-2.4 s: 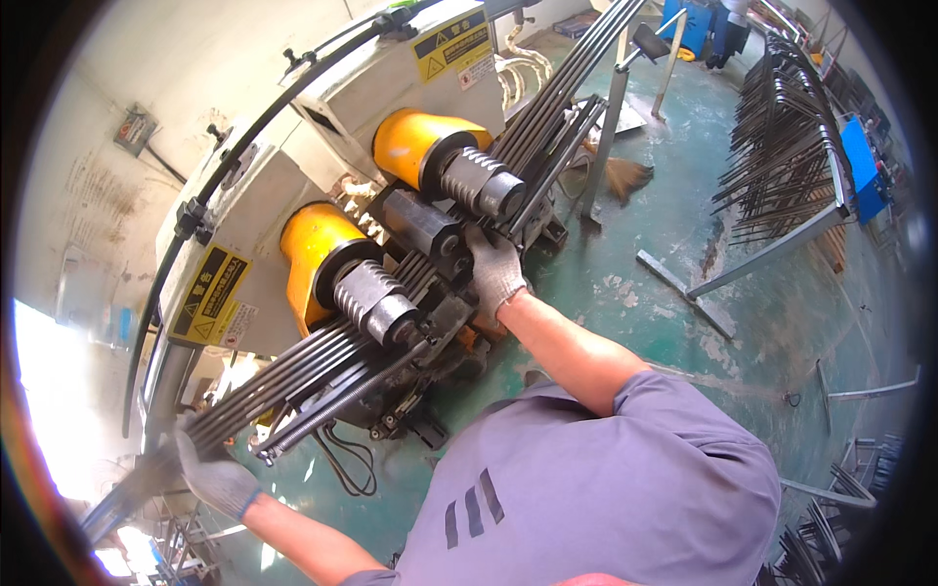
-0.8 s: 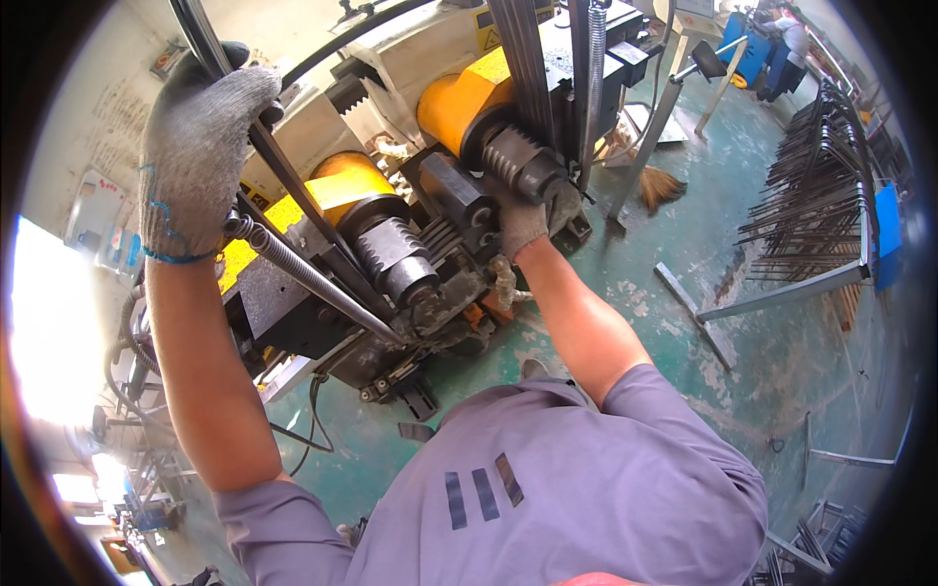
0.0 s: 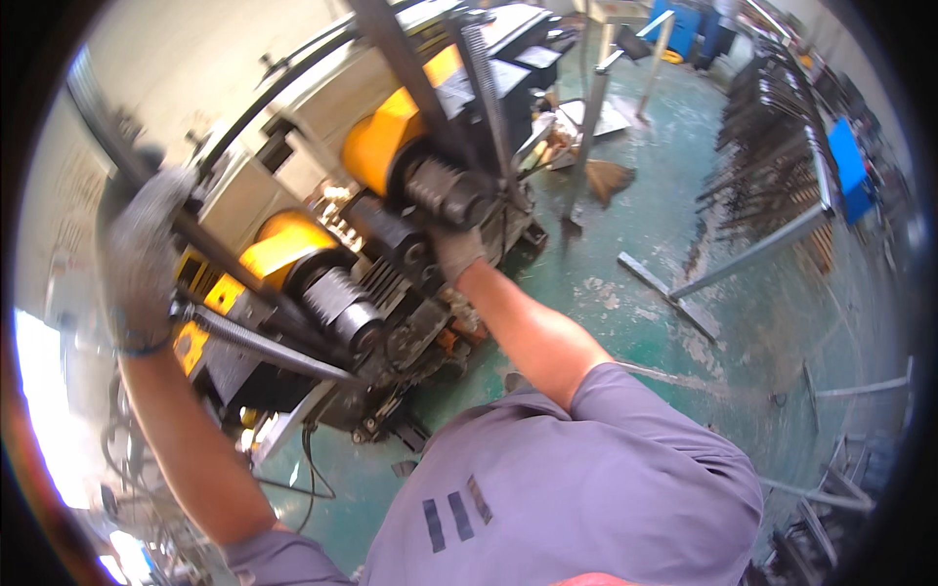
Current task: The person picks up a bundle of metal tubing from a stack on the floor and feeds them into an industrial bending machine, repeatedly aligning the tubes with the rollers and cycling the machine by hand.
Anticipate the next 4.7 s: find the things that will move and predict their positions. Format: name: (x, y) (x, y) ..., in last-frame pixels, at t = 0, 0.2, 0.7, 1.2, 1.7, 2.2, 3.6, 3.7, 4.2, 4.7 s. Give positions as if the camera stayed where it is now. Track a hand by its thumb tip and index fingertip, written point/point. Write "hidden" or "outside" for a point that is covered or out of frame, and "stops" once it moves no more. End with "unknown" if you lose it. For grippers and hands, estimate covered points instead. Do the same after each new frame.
bundle of dark metal tubes: (399, 268) (395, 270) (402, 278) (402, 276) (411, 280) (647, 302) (817, 148) (818, 120) hidden hidden
left hand: (170, 178)/(163, 164) (152, 199)/(151, 179) (143, 224)/(141, 197) (118, 211)/(115, 202) (116, 233)/(112, 217) (352, 467)/(308, 429) (653, 339)/(643, 334) (651, 335)/(643, 331) (665, 298)/(655, 294) (653, 341)/(641, 341)
right hand: (414, 215)/(416, 203) (412, 218)/(416, 205) (418, 230)/(416, 218) (416, 228)/(416, 221) (427, 252)/(410, 238) (613, 278)/(615, 271) (828, 160)/(826, 149) (818, 137)/(818, 128) (715, 62)/(716, 72) (690, 65)/(689, 66)

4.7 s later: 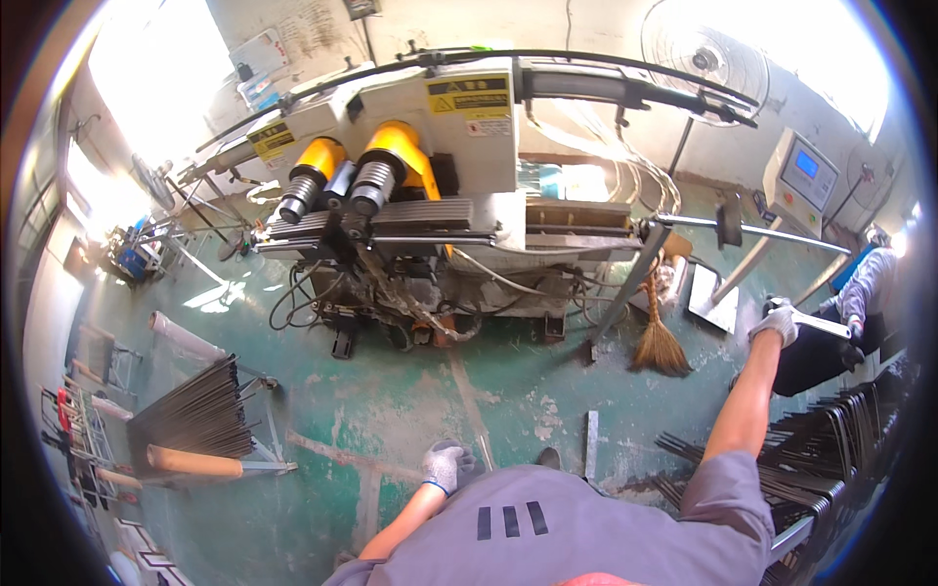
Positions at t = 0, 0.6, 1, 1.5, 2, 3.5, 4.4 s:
flat metal wrench: (809, 321) (406, 59) (320, 58) hidden hidden hidden hidden
bundle of dark metal tubes: hidden hidden hidden hidden hidden (188, 392) (174, 405)
left hand: (458, 450)/(457, 441) (350, 414)/(348, 409) (330, 407)/(329, 405) (280, 364)/(281, 365) (195, 388)/(194, 386) (160, 449)/(159, 451) (157, 423)/(156, 425)
right hand: (781, 297)/(778, 297) (435, 98)/(452, 98) (325, 53)/(337, 50) (358, 65)/(364, 65) unknown

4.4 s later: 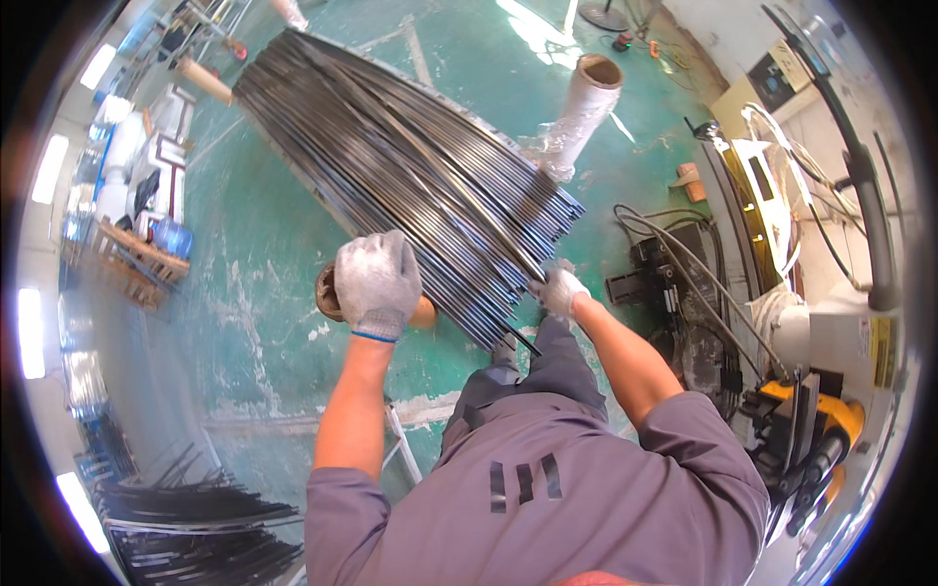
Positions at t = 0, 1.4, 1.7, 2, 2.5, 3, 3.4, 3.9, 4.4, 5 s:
bundle of dark metal tubes: (428, 154) (761, 449) (778, 460) (788, 448) (786, 452) (786, 459) (779, 445) (791, 439) (782, 401) (810, 389)
left hand: (405, 247)/(399, 247) (787, 371)/(788, 366) (798, 270)/(798, 270) (791, 239)/(792, 254) (807, 277)/(807, 291) (809, 312)/(808, 324) (802, 275)/(803, 284) (804, 273)/(802, 278) (718, 95)/(730, 105) (725, 88)/(727, 99)
right hand: (530, 290)/(543, 291) (750, 494)/(752, 487) (765, 513)/(761, 508) (786, 469)/(784, 468) (766, 462)/(764, 456) (775, 459)/(773, 452) (755, 485)/(745, 473) (729, 471)/(719, 464) (687, 473)/(677, 471) (665, 466)/(659, 466)

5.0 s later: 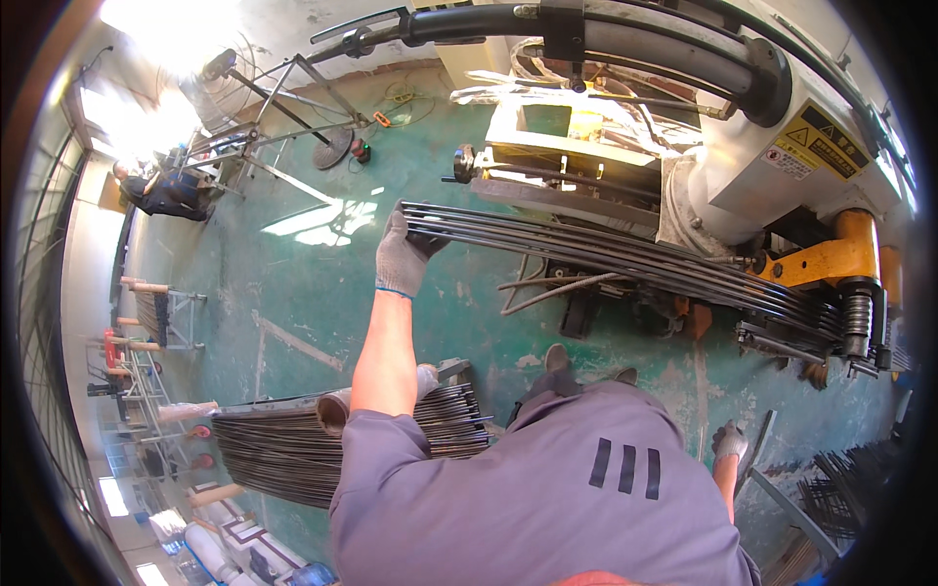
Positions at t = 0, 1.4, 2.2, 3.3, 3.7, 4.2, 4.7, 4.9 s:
bundle of dark metal tubes: (777, 300) (804, 353) (821, 312) (860, 335) (875, 350) (873, 345) (870, 342) (876, 352)
left hand: (393, 211)/(411, 201) (557, 314)/(564, 294) (670, 296)/(680, 285) (821, 209)/(783, 174) unknown
right hand: (731, 420)/(726, 425) (738, 392)/(734, 400) (761, 396)/(755, 400) (858, 332)/(850, 320) (865, 325)/(862, 313) (866, 314)/(866, 305) stops

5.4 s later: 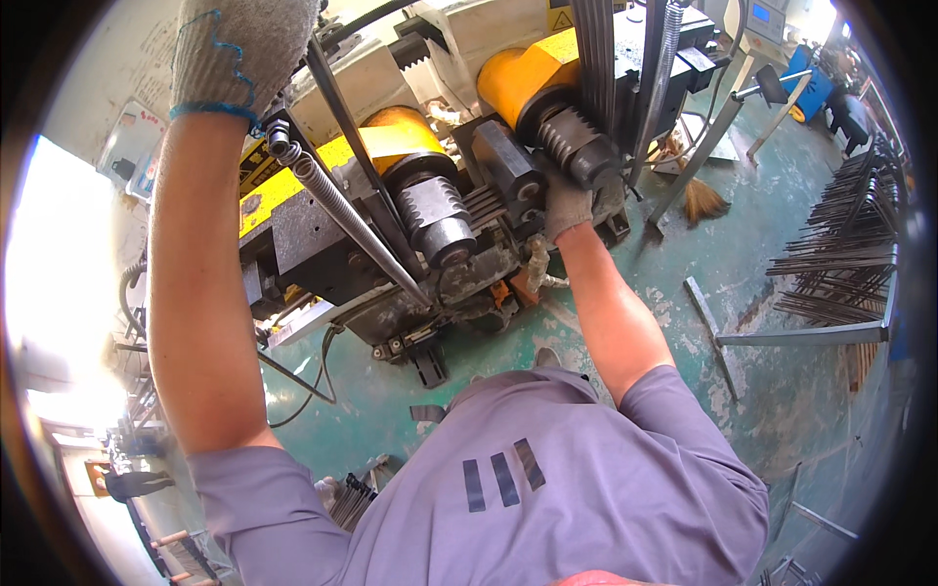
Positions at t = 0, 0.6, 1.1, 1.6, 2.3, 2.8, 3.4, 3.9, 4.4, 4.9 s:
bundle of dark metal tubes: (495, 202) (501, 204) (507, 205) (504, 204) (604, 265) (845, 382) (889, 316) (885, 302) hidden hidden
left hand: outside (273, 38)/(272, 30) (257, 56)/(262, 45) (255, 60)/(241, 53) (204, 267)/(208, 228) (633, 398)/(632, 372) (783, 351)/(777, 341) (690, 414)/(681, 402) outside outside
right hand: (536, 157)/(550, 143) (534, 173)/(538, 162) (533, 170)/(531, 163) (525, 176)/(532, 167) (587, 227)/(586, 217) (844, 351)/(843, 350) (891, 303)/(889, 307) (862, 296)/(864, 293) (658, 361)/(660, 350) (453, 516)/(430, 498)

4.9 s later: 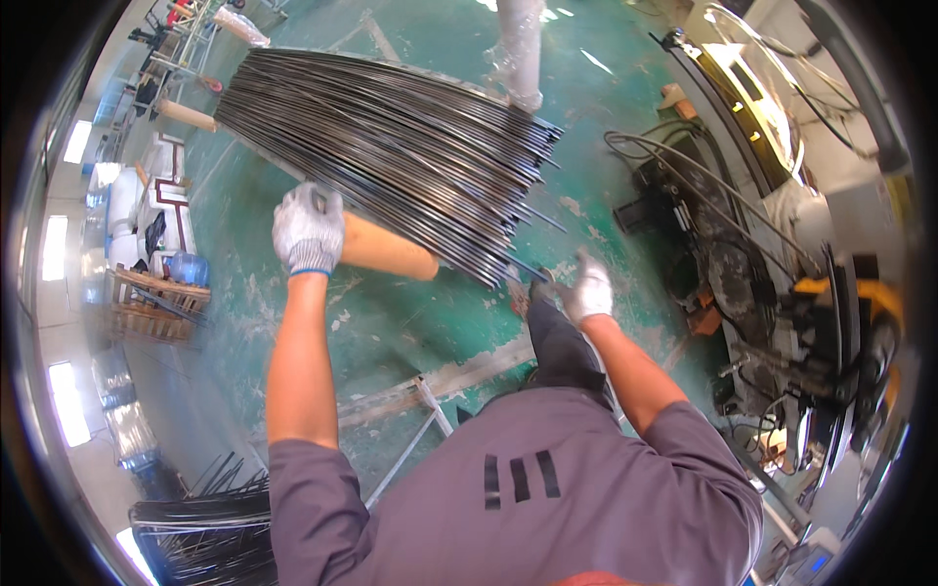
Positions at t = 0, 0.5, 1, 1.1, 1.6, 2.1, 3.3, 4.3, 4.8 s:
bundle of dark metal tubes: hidden hidden (389, 126) (386, 126) (390, 131) (497, 232) (819, 354) (837, 351) (838, 349)
left hand: (334, 196)/(314, 191) (326, 220)/(313, 202) (324, 220)/(313, 201) (325, 218)/(314, 200) (410, 218)/(408, 198) (492, 209)/(510, 224) (803, 157)/(803, 148) (802, 148)/(806, 163) (817, 180)/(821, 194)
right hand: (559, 285)/(583, 254) (482, 186)/(499, 157) (488, 199)/(490, 197) (484, 203)/(487, 200) (509, 235)/(522, 234) (653, 420)/(666, 422) (802, 443)/(806, 437) (824, 366)/(825, 361) (833, 367)/(824, 361)

